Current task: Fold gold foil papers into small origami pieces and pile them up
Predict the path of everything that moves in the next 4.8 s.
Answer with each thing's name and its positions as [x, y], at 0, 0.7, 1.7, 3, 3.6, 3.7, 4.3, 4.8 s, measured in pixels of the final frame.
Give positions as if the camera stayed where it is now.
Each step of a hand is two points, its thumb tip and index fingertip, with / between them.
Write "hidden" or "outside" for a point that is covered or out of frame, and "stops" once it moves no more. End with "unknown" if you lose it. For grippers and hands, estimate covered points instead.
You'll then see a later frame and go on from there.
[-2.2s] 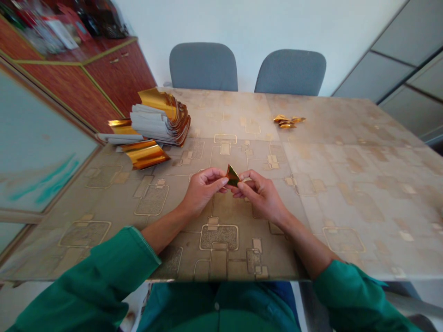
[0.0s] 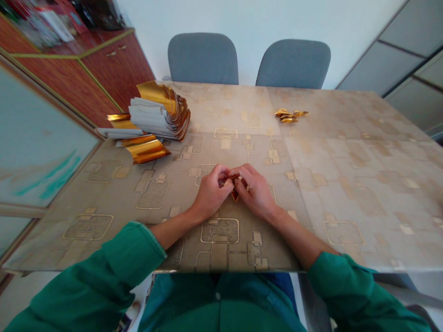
small folded gold foil origami piece: [235, 189] [232, 183] [226, 177] [235, 174] [235, 172] [234, 172] [232, 178] [227, 180]
left hand: [233, 181]/[233, 178] [236, 184]/[238, 179] [232, 172]/[228, 173] [232, 179]/[230, 168] [235, 189]/[235, 189] [235, 189]/[235, 190] [232, 173]/[229, 165] [227, 172]/[233, 171]
right hand: [238, 180]/[230, 180] [237, 179]/[235, 184] [236, 196]/[229, 187] [236, 188]/[234, 190] [240, 187]/[238, 189] [240, 188]/[239, 190] [238, 190]/[235, 192] [229, 196]/[228, 192]

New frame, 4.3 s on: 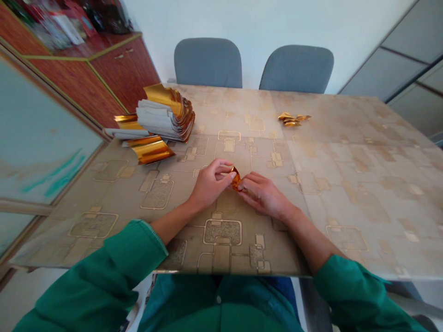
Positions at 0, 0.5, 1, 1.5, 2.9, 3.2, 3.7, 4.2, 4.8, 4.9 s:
small folded gold foil origami piece: [236, 180] [231, 182] [232, 180] [233, 178] [315, 123] [306, 120] stops
gold foil sheet with white back: [150, 148] [150, 148] [150, 148] [150, 148] [150, 148] [150, 148] [150, 148] [151, 151] [218, 177] [228, 178]
left hand: [236, 175]/[233, 167] [231, 174]/[236, 173] [231, 174]/[233, 173] [228, 176]/[234, 172] [230, 180]/[236, 177] [191, 188]/[204, 186] [155, 162]/[162, 153] [156, 163]/[159, 163] [213, 199]/[223, 199] [226, 201]/[236, 201]
right hand: [241, 192]/[238, 194] [232, 198]/[231, 193] [240, 189]/[238, 193] [242, 181]/[238, 184] [320, 126]/[318, 127] [313, 122]/[313, 122] [315, 125]/[315, 118] unknown

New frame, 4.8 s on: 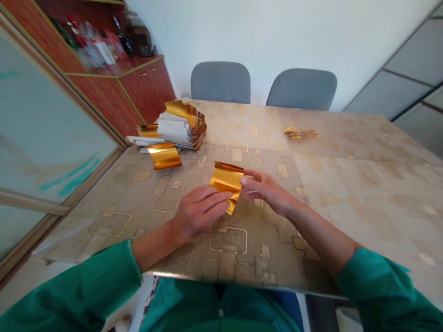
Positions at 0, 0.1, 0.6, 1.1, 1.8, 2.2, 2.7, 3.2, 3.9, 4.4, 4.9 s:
gold foil sheet with white back: [227, 184] [236, 186] [253, 208] [255, 201] [254, 198] stops
left hand: [221, 205]/[231, 206] [234, 208]/[243, 209] [230, 210]/[238, 201] [251, 219]/[252, 210] [257, 233]/[260, 205] [255, 237]/[258, 206] [254, 237]/[260, 209] [254, 236]/[261, 212] [249, 235]/[259, 210] [253, 208]/[249, 208] [242, 207]/[245, 204]
right hand: [241, 180]/[236, 174] [245, 178]/[242, 175] [270, 220]/[258, 222] [267, 216]/[260, 218] [262, 195]/[264, 198] [262, 191]/[264, 197] [260, 190]/[264, 196] [261, 188]/[266, 192] [266, 219]/[260, 211] [260, 200]/[262, 205] [261, 204]/[260, 191]

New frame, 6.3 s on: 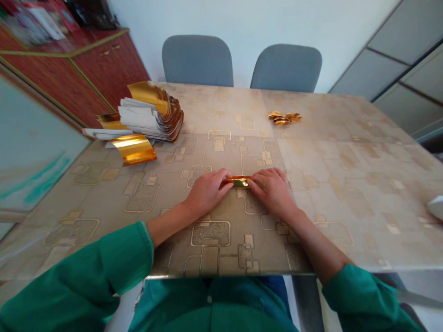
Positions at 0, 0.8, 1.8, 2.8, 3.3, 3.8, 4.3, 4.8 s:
left hand: [231, 184]/[230, 181] [233, 182]/[226, 180] [240, 213]/[243, 189] [227, 207]/[230, 189] [229, 208]/[230, 189] [229, 195]/[231, 190] [227, 186]/[229, 178] [224, 197]/[230, 197]
right hand: [248, 180]/[250, 186] [247, 178]/[252, 183] [246, 177]/[249, 176] [242, 205]/[240, 183] [235, 203]/[235, 181] [250, 186]/[246, 183] [247, 180]/[247, 183] [244, 201]/[244, 193]

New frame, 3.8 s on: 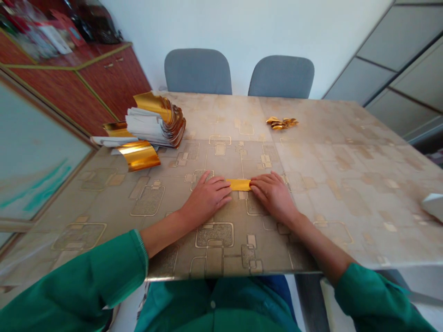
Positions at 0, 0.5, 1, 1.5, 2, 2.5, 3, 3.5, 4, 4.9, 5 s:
left hand: [230, 198]/[232, 193] [228, 189]/[230, 181] [226, 200]/[231, 199] [235, 205]/[235, 197] [234, 200]/[235, 192] [226, 191]/[231, 181] [234, 201]/[232, 193] [232, 197]/[228, 196] [231, 192]/[224, 194] [231, 192]/[226, 188] [234, 192]/[232, 191]
right hand: [250, 188]/[246, 185] [247, 182]/[248, 186] [246, 203]/[245, 195] [246, 199]/[244, 198] [247, 194]/[245, 197] [244, 184]/[241, 182] [242, 197]/[240, 196] [243, 195]/[245, 195] [243, 189]/[246, 191] stops

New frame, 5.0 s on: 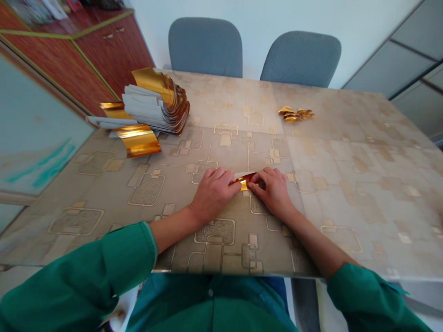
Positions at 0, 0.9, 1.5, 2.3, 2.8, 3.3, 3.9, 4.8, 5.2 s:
gold foil sheet with white back: [243, 182] [242, 181] [241, 181] [241, 182] [239, 183] [244, 195] [239, 197] stops
left hand: [238, 187]/[236, 185] [236, 200]/[244, 192] [231, 200]/[240, 192] [229, 200]/[237, 193] [229, 196]/[228, 187] [232, 204]/[237, 179] [222, 205]/[233, 200] [221, 211]/[231, 202] [232, 205]/[229, 203]
right hand: [250, 181]/[253, 185] [250, 194]/[244, 185] [253, 205]/[249, 187] [256, 178]/[254, 170] [252, 178]/[254, 182] [256, 197]/[251, 193] [253, 203]/[240, 201] [264, 209]/[248, 203] [245, 188]/[240, 176]

